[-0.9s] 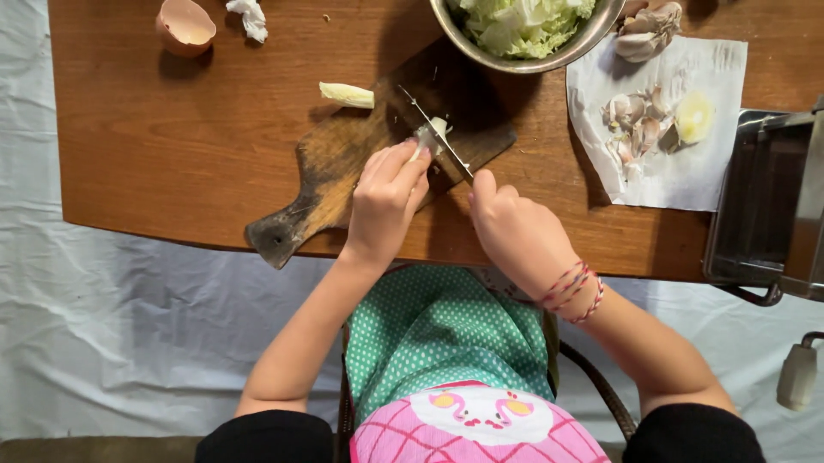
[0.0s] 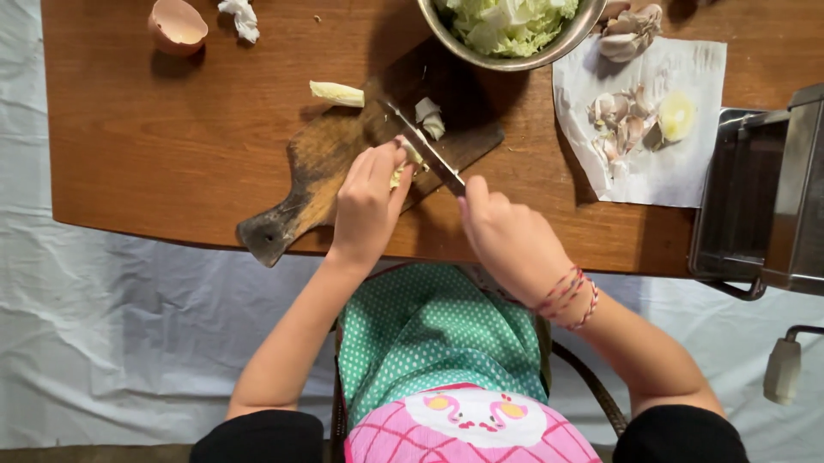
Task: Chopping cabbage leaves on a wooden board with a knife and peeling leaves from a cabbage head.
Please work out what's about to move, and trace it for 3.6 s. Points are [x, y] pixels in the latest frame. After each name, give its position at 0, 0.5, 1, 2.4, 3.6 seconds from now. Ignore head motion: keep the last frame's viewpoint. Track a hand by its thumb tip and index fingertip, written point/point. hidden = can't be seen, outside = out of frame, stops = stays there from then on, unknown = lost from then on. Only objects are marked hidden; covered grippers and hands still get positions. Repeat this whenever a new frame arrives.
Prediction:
kitchen knife: [424, 147] [411, 146] [423, 156] [406, 150] [365, 156]
frilly pale cabbage leaf: [404, 159] [399, 164] [395, 165] [390, 175] [381, 183]
left hand: [411, 167]/[405, 153] [412, 169]/[405, 171] [394, 182]/[400, 168] [382, 192]/[393, 168] [378, 195]/[385, 189]
right hand: [461, 207]/[476, 206] [457, 204]/[460, 206] [458, 217]/[473, 215] [454, 200]/[463, 197] [414, 203]/[424, 201]

